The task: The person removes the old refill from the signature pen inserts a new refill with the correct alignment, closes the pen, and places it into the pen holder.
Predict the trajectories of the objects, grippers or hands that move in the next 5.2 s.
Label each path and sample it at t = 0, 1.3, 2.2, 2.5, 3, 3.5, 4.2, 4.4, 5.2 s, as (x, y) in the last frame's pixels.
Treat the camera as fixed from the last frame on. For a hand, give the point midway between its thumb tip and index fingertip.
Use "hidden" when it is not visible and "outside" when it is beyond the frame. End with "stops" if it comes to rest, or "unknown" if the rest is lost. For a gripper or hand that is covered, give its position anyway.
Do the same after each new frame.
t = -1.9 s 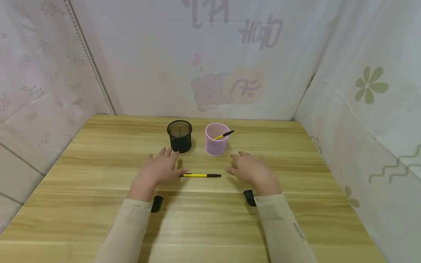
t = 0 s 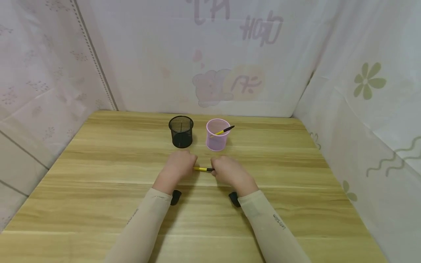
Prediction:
left hand: (198, 167) (206, 168) (203, 167) (205, 165) (206, 165) (206, 166) (210, 166) stops
right hand: (220, 172) (222, 172) (219, 166) (222, 162) stops

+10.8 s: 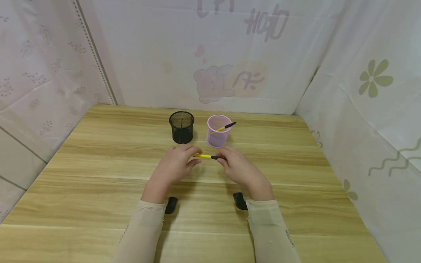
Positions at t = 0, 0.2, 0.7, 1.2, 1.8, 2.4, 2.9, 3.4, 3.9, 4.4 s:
yellow pen barrel: (199, 155) (199, 155) (200, 154) (201, 156) (202, 152) (200, 152) (197, 150) (193, 146) (185, 141) (177, 140)
black pen grip tip: (216, 157) (216, 157) (219, 156) (220, 158) (216, 155) (217, 155) (222, 153) (225, 150) stops
thin black pen refill: hidden hidden hidden hidden hidden (212, 154) (212, 152) (213, 148) (218, 141) (218, 142)
left hand: (208, 158) (207, 156) (207, 156) (206, 156) (209, 152) (206, 152) (203, 150) (199, 147) (192, 144) (183, 144)
right hand: (224, 160) (225, 159) (224, 159) (225, 159) (224, 158) (226, 158) (228, 155) (230, 151) stops

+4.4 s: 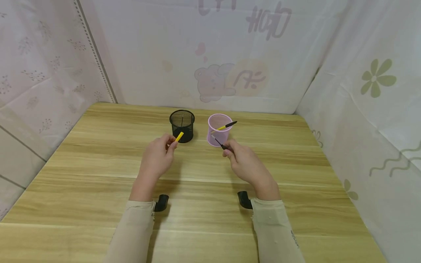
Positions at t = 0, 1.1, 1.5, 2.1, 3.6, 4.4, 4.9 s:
yellow pen barrel: (178, 139) (173, 167) (173, 167) hidden (183, 168) stops
black pen grip tip: (225, 148) (225, 151) (224, 152) (221, 155) (218, 160) (223, 158) (225, 157)
thin black pen refill: (218, 142) (217, 146) (217, 147) (213, 150) (211, 160) (211, 157) (209, 156)
left hand: (184, 144) (180, 168) (181, 168) (193, 162) (215, 159) (209, 156) (206, 155)
right hand: (231, 150) (230, 154) (229, 156) (228, 159) (222, 163) (228, 161) (230, 160)

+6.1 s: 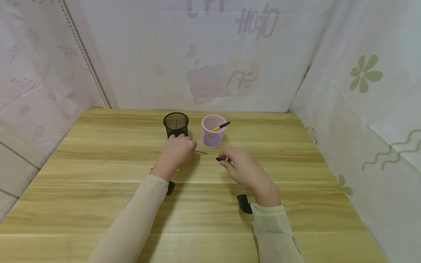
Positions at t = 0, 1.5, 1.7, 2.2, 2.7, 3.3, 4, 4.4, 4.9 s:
left hand: (200, 150) (197, 150) (197, 150) (200, 135) (186, 121) (187, 126) (189, 126) (189, 127) (187, 129)

